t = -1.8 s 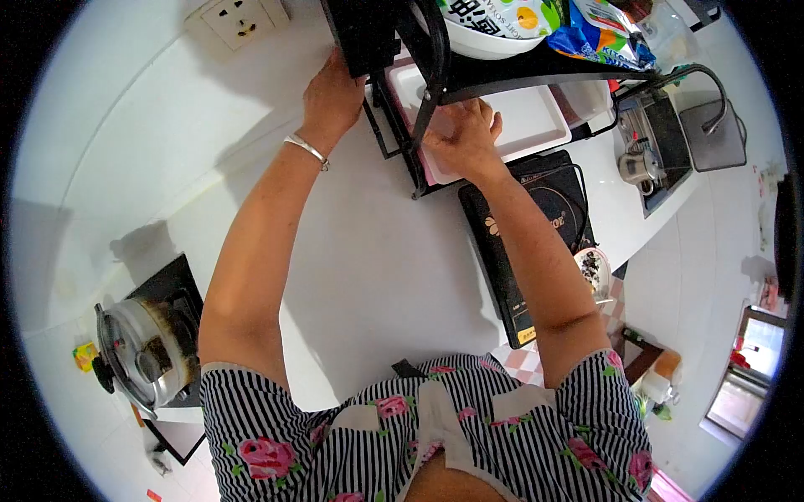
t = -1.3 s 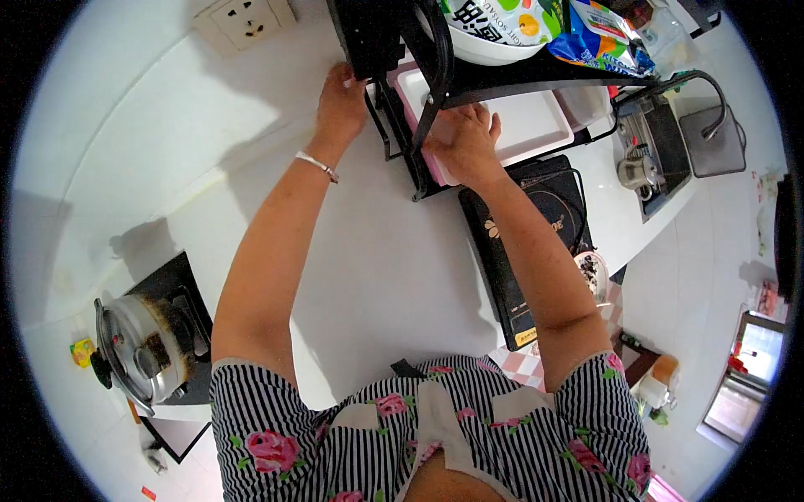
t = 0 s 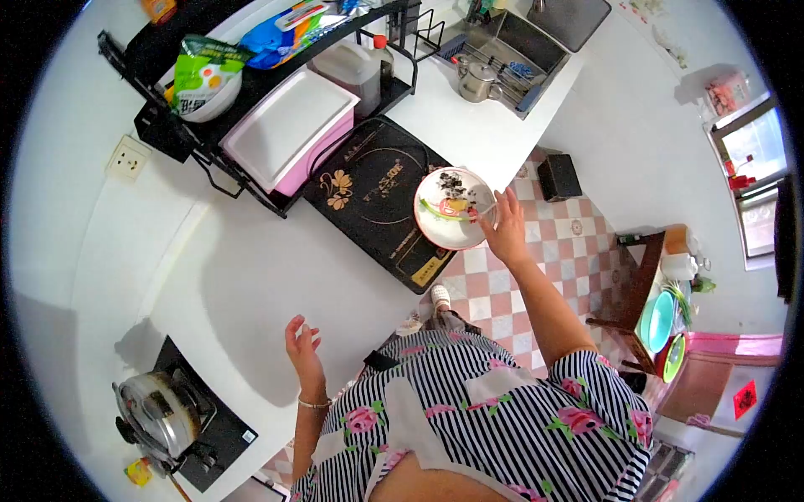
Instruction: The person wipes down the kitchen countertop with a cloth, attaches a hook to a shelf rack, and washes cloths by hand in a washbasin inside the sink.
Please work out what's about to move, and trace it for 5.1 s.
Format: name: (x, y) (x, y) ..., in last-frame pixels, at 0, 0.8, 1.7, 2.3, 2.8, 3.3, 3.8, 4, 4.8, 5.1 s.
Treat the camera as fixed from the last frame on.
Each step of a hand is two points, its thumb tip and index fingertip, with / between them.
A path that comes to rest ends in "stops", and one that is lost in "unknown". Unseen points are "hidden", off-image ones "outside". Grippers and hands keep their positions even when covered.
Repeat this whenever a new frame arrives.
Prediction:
white patterned plate with pink rim: (455, 208) (446, 208) (382, 294) stops
small steel pot with red spout tip: (476, 80) (476, 80) (476, 80) (476, 80) (481, 89) (501, 88) (468, 57) stops
turquoise plastic washbasin: (657, 321) (657, 321) (657, 321) (657, 321) (657, 321) (657, 321) (657, 321) (657, 321) (646, 325) (641, 318)
left hand: (308, 326)/(303, 316) (402, 258)/(392, 249) (474, 173)/(460, 153) (496, 100)/(485, 105) (483, 93)/(485, 105) (496, 106)/(492, 114) (567, 145)/(553, 151) (589, 139)/(575, 143) (684, 214)/(682, 205) (685, 217)/(682, 208)
right hand: (487, 217)/(503, 192) (466, 208)/(463, 201) (568, 247)/(567, 240) (626, 238)/(625, 234) (635, 247)/(634, 244) (627, 243)/(626, 238) (626, 301)/(622, 305) (634, 322)/(628, 327) (661, 320)/(657, 320) (659, 319)/(656, 321)

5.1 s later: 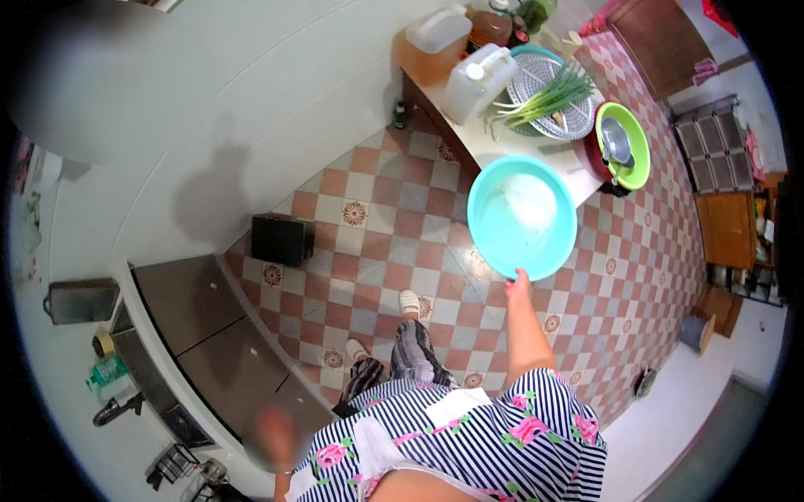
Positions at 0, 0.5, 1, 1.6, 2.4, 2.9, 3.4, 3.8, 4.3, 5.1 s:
turquoise plastic washbasin: (521, 218) (390, 230) (202, 320) (197, 412) (197, 401) (163, 367) (158, 353) (165, 346) (177, 339) (173, 343)
bunch of beige and blue patterned cloths: (180, 328) (180, 328) (180, 328) (170, 339) (143, 322) (165, 355) (169, 340) (184, 333) (197, 334) (187, 336)
left hand: (287, 418)/(277, 411) (266, 412)/(261, 400) (191, 422)/(198, 409) (189, 449)/(192, 441) (178, 435)/(186, 432) (158, 406)/(164, 401) (163, 390)/(167, 386) (170, 385)/(174, 381) (184, 382)/(187, 376) (181, 386)/(187, 381)
right hand: (517, 267)/(519, 266) (403, 314)/(405, 312) (195, 374)/(200, 367) (144, 360)/(142, 349) (117, 346)/(120, 346) (140, 371)/(138, 376) (149, 362)/(148, 359) (151, 359)/(155, 351) (175, 363)/(171, 358) (161, 366)/(159, 359)

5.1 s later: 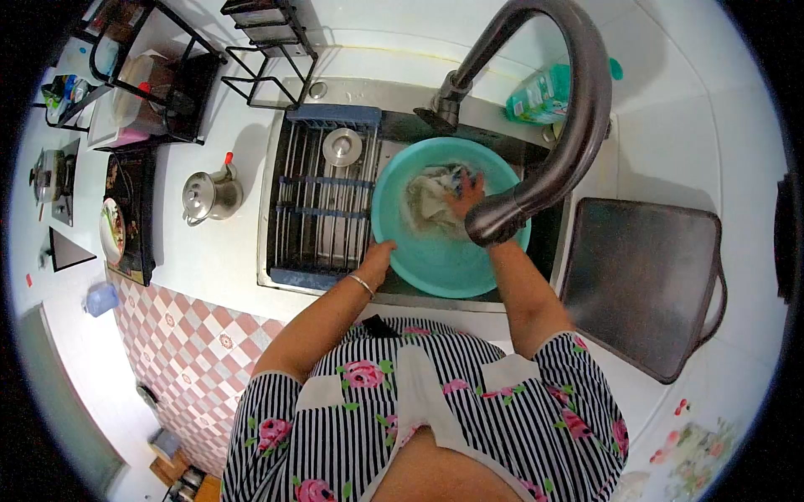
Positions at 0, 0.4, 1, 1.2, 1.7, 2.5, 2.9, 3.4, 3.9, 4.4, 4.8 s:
bunch of beige and blue patterned cloths: (438, 198) (432, 207) (448, 215) (445, 211) (446, 215) (452, 206) (464, 229) (452, 201) (445, 218) (460, 231) (448, 212)
left hand: (397, 243)/(395, 238) (397, 244)/(391, 240) (428, 188)/(435, 185) (449, 203)/(441, 191) (441, 197)/(427, 183) (434, 201)/(427, 179) (479, 239)/(471, 225) (462, 225)/(453, 205) (440, 191)/(422, 177) (501, 258)/(485, 228) (438, 193)/(421, 175)
right hand: (444, 195)/(453, 176) (438, 200)/(445, 190) (484, 199)/(468, 192) (464, 208)/(447, 207) (464, 225)/(459, 226) (475, 215)/(470, 216) (472, 212)/(457, 210) (475, 208)/(463, 208) (480, 211)/(467, 208) (496, 202)/(482, 198) (486, 207)/(473, 206)

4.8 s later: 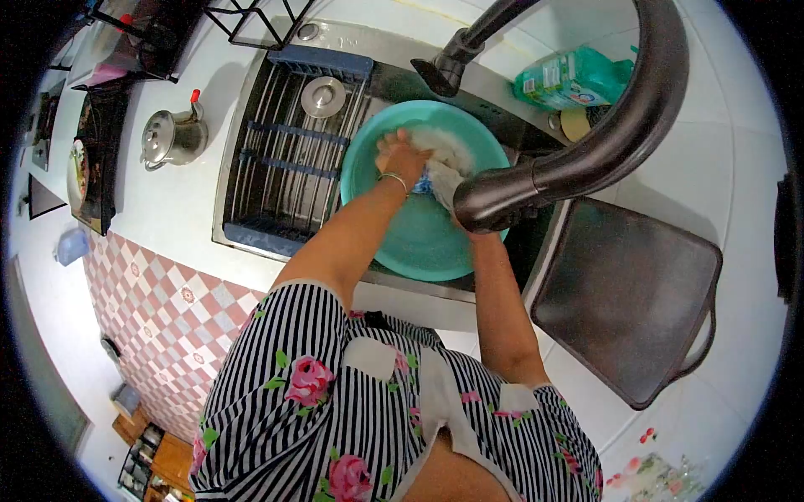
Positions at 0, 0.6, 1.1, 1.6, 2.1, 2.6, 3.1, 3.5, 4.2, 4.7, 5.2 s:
bunch of beige and blue patterned cloths: (435, 177) (444, 193) (440, 162) (443, 187) (440, 182) (482, 195) (470, 191) (501, 182) (576, 106) (575, 97) (583, 98)
left hand: (427, 155)/(411, 133) (451, 168)/(442, 161) (459, 200)/(451, 178) (438, 147)/(428, 137) (490, 219)/(473, 182) (499, 195)/(493, 175) (459, 144)/(481, 156) (485, 161)/(496, 161) (565, 89)/(554, 76) (570, 82)/(543, 65) (583, 85)/(552, 64)
right hand: (478, 178)/(464, 175) (469, 185)/(461, 180) (464, 188)/(472, 172) (467, 188)/(460, 183) (476, 192)/(467, 184) (495, 176)/(472, 166) (509, 183)/(484, 175) (543, 170)/(538, 165) (648, 44)/(627, 49) (629, 33)/(611, 28) (628, 38)/(613, 33)

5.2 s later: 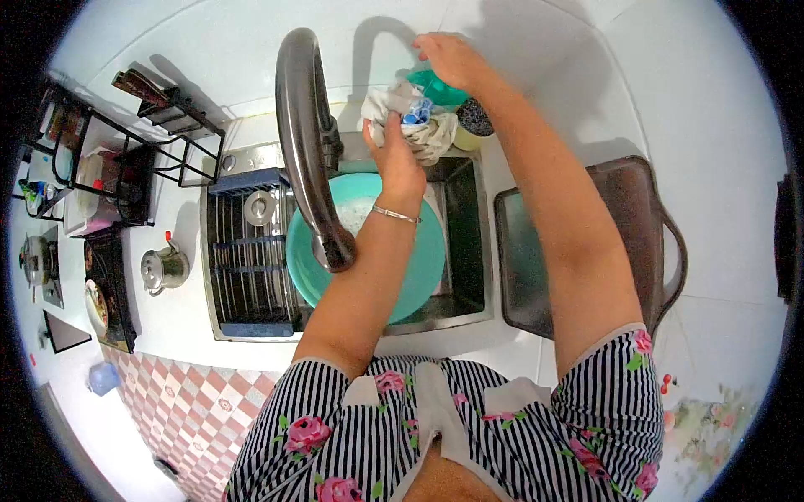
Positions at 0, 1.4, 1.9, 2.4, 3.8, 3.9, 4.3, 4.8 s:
bunch of beige and blue patterned cloths: (410, 120) (391, 231) (377, 261) (367, 259) (373, 227) (370, 237) (367, 250) (386, 244)
left hand: (394, 113)/(377, 110) (393, 238)/(381, 223) (381, 244)/(373, 242) (354, 236)/(365, 240) (347, 254)/(341, 225) (354, 253)/(345, 224) (366, 256)/(361, 242) (390, 252)/(381, 240)
right hand: (422, 42)/(419, 46) (398, 219)/(386, 216) (390, 234)/(372, 241) (394, 216)/(378, 219) (412, 212)/(386, 219) (395, 217)/(373, 226) (380, 229)/(363, 240) (388, 223)/(367, 222)

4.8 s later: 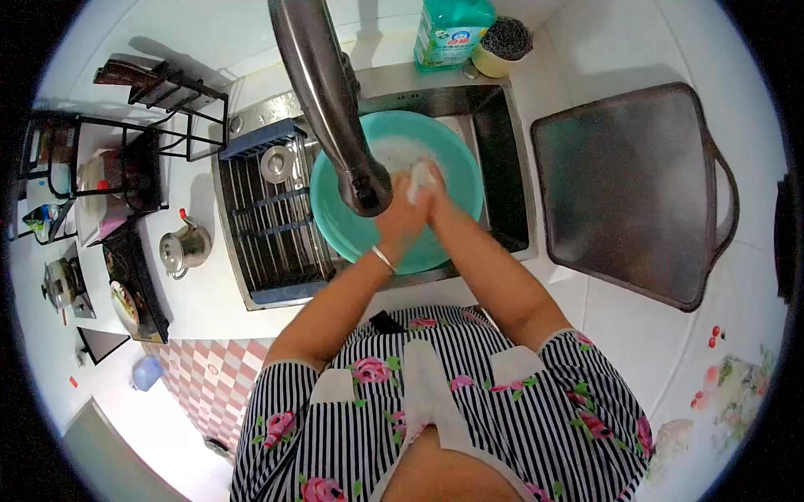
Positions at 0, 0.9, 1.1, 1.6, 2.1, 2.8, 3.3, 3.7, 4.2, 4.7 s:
bunch of beige and blue patterned cloths: (418, 182) (413, 193) (415, 191) (398, 213) (432, 213) (420, 195) (416, 197) (418, 216) (395, 208) (417, 218)
left hand: (425, 190)/(413, 178) (412, 182)/(405, 175) (425, 191)/(412, 178) (370, 176)/(376, 162) (423, 201)/(410, 184) (398, 176)/(381, 163) (377, 176)/(384, 168) (426, 200)/(403, 176) (383, 166)/(384, 160) (423, 193)/(402, 179)
right hand: (418, 160)/(395, 160) (417, 161)/(407, 157) (395, 170)/(386, 169) (410, 164)/(390, 166) (404, 167)/(386, 173) (404, 165)/(387, 167) (409, 160)/(403, 164) (407, 167)/(393, 172) (417, 155)/(397, 155) (400, 163)/(384, 169)

